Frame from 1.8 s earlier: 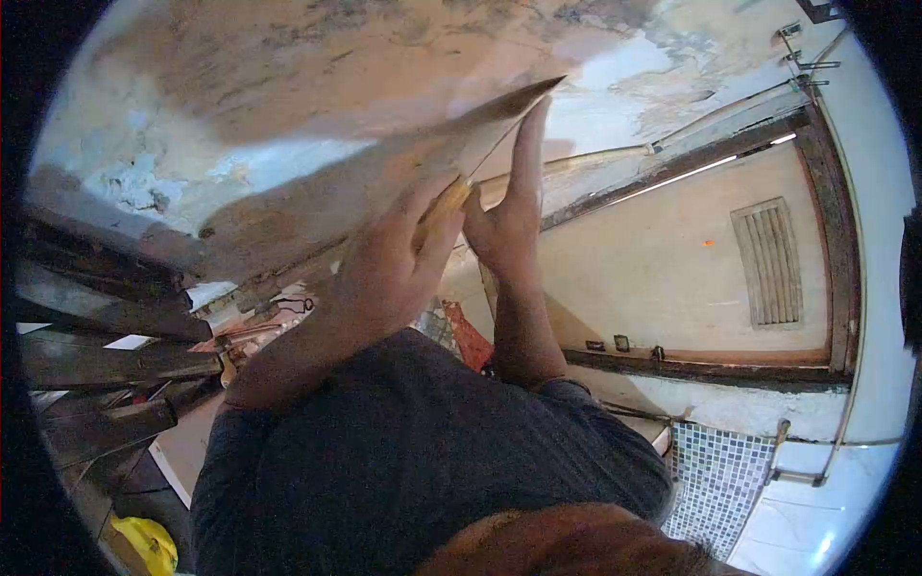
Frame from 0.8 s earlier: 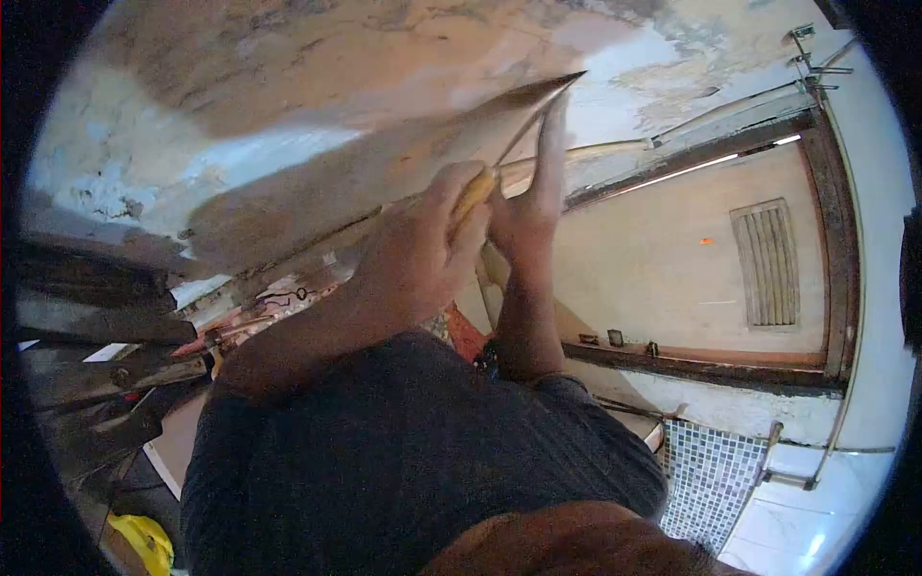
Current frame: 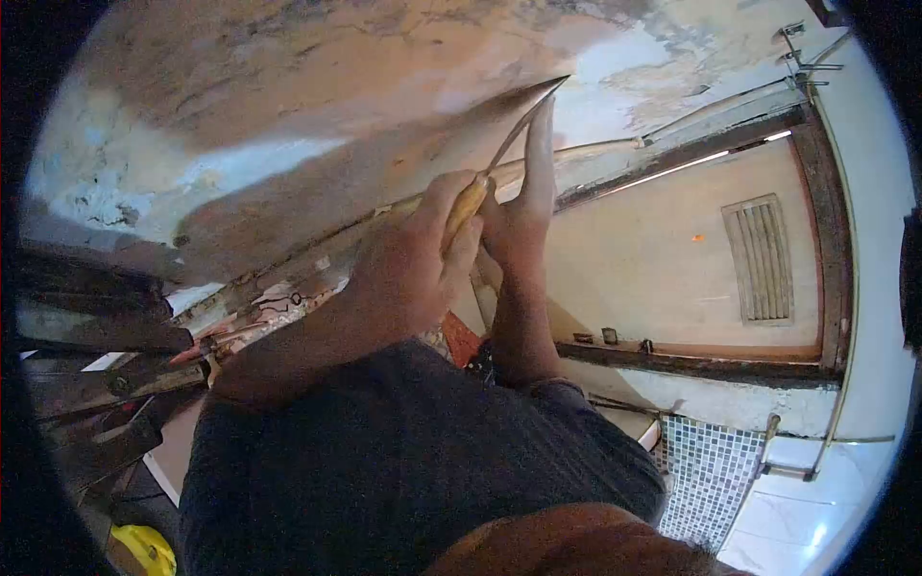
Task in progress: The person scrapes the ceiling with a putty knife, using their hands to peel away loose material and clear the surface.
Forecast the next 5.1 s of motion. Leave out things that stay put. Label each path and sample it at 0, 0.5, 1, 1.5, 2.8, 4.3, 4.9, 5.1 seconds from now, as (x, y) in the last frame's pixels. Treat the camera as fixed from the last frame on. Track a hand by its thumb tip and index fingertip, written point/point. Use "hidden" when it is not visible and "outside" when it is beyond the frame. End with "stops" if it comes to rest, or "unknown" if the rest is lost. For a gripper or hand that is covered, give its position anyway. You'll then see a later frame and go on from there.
putty knife with wooden handle: (496, 161) (527, 149) (485, 155) (505, 156) (491, 149) (388, 233) (413, 215) (434, 207)
left hand: (480, 223)/(473, 172) (502, 195)/(499, 158) (461, 196)/(462, 153) (476, 208)/(469, 160) (464, 209)/(447, 153) (366, 283)/(348, 264) (397, 271)/(380, 260) (419, 264)/(397, 242)
right hand: (495, 169)/(547, 105) (528, 162)/(580, 102) (492, 170)/(561, 93) (500, 157)/(574, 89) (490, 173)/(580, 98) (388, 256)/(446, 195) (433, 258)/(448, 215) (469, 247)/(480, 214)

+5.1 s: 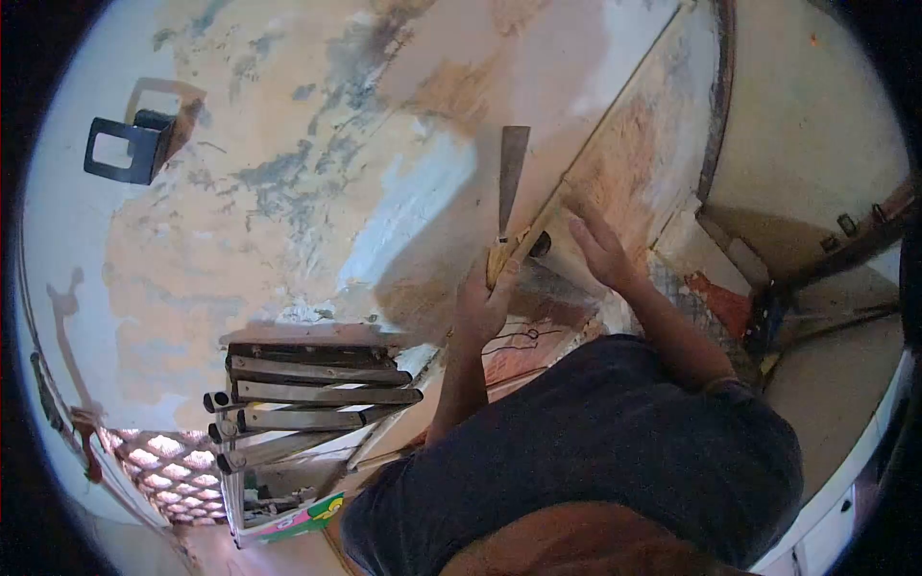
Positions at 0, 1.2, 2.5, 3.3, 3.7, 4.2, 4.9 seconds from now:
putty knife with wooden handle: (504, 216) (477, 206) (471, 182) (454, 197) (468, 185) (464, 193) (476, 168)
left hand: (511, 261)/(503, 254) (472, 246)/(463, 223) (471, 218)/(469, 200) (443, 232)/(444, 216) (460, 224)/(461, 208) (454, 233)/(456, 218) (467, 203)/(469, 185)
right hand: (572, 223)/(573, 190) (480, 223)/(488, 155) unknown

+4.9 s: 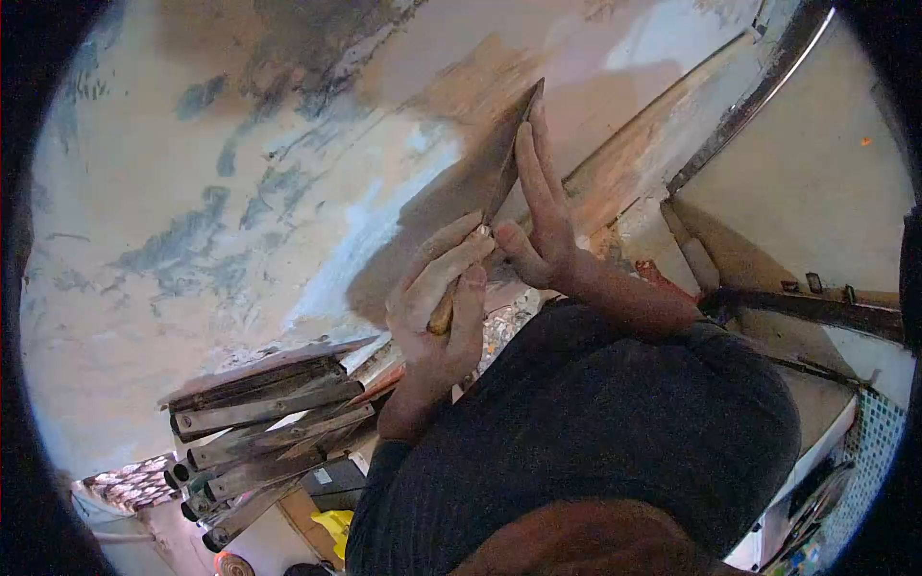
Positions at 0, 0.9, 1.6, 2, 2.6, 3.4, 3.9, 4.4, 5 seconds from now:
putty knife with wooden handle: (491, 213) (477, 229) (457, 254) (478, 226) (486, 222) (485, 211) (493, 209) (514, 198) (540, 156)
left hand: (474, 268)/(480, 243) (464, 285)/(467, 258) (445, 309)/(448, 283) (460, 280)/(463, 254) (472, 280)/(483, 252) (461, 268)/(472, 242) (481, 264)/(488, 235) (495, 263)/(502, 236) (519, 216)/(530, 190)
right hand: (493, 228)/(521, 127) (499, 250)/(507, 141) (472, 270)/(474, 163) (481, 244)/(494, 139) (495, 239)/(513, 127) (481, 234)/(508, 126) (505, 226)/(524, 121) (513, 210)/(538, 106) (541, 169)/(572, 63)

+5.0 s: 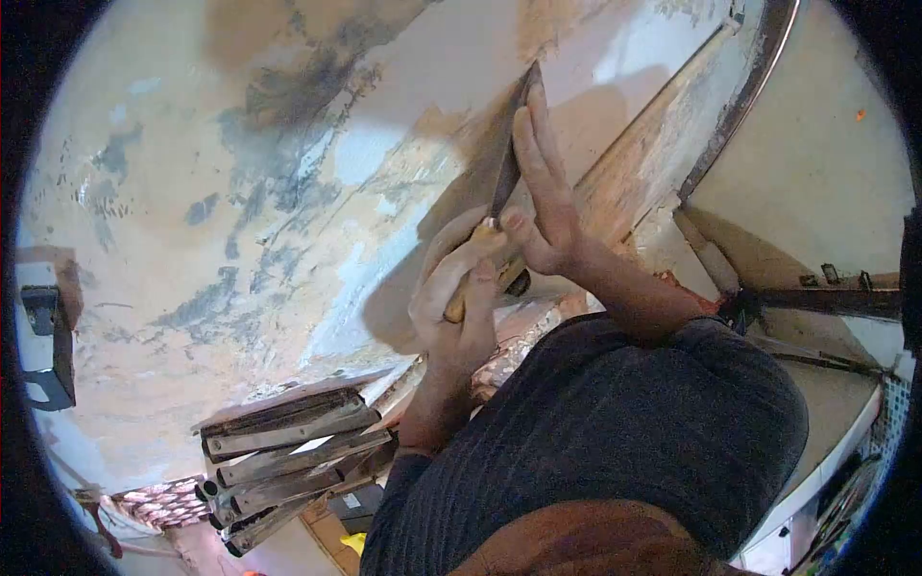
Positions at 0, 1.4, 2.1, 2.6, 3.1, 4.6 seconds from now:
putty knife with wooden handle: (497, 206) (469, 233) (474, 223) (476, 228) (468, 231) (524, 224)
left hand: (484, 263)/(491, 239) (455, 257)/(456, 244) (485, 263)/(473, 238) (491, 289)/(474, 257) (461, 272)/(457, 251) (517, 270)/(519, 254)
right hand: (499, 218)/(519, 110) (477, 261)/(504, 142) (474, 278)/(498, 152) (481, 286)/(500, 160) (472, 290)/(492, 165) (521, 235)/(526, 151)

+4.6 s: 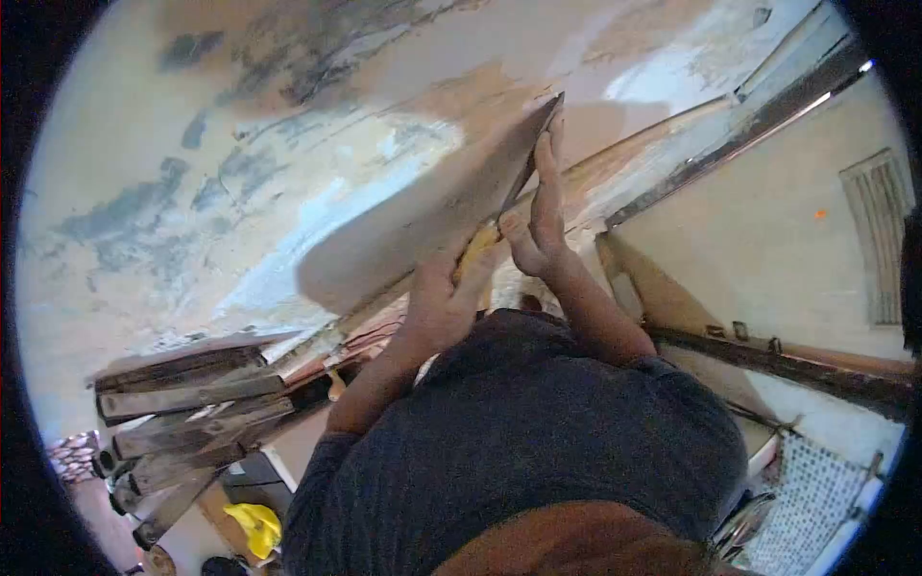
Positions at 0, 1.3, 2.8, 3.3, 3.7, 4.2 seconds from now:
putty knife with wooden handle: (501, 212) (487, 211) (497, 204) (502, 198) (536, 192) (573, 159)
left hand: (481, 256)/(480, 240) (472, 262)/(470, 242) (480, 256)/(483, 234) (480, 259)/(480, 219) (513, 257)/(509, 207) (530, 213)/(520, 184)
right hand: (498, 222)/(529, 142) (496, 220)/(539, 124) (509, 218)/(550, 119) (503, 216)/(558, 113) (527, 208)/(585, 108) (564, 184)/(626, 87)

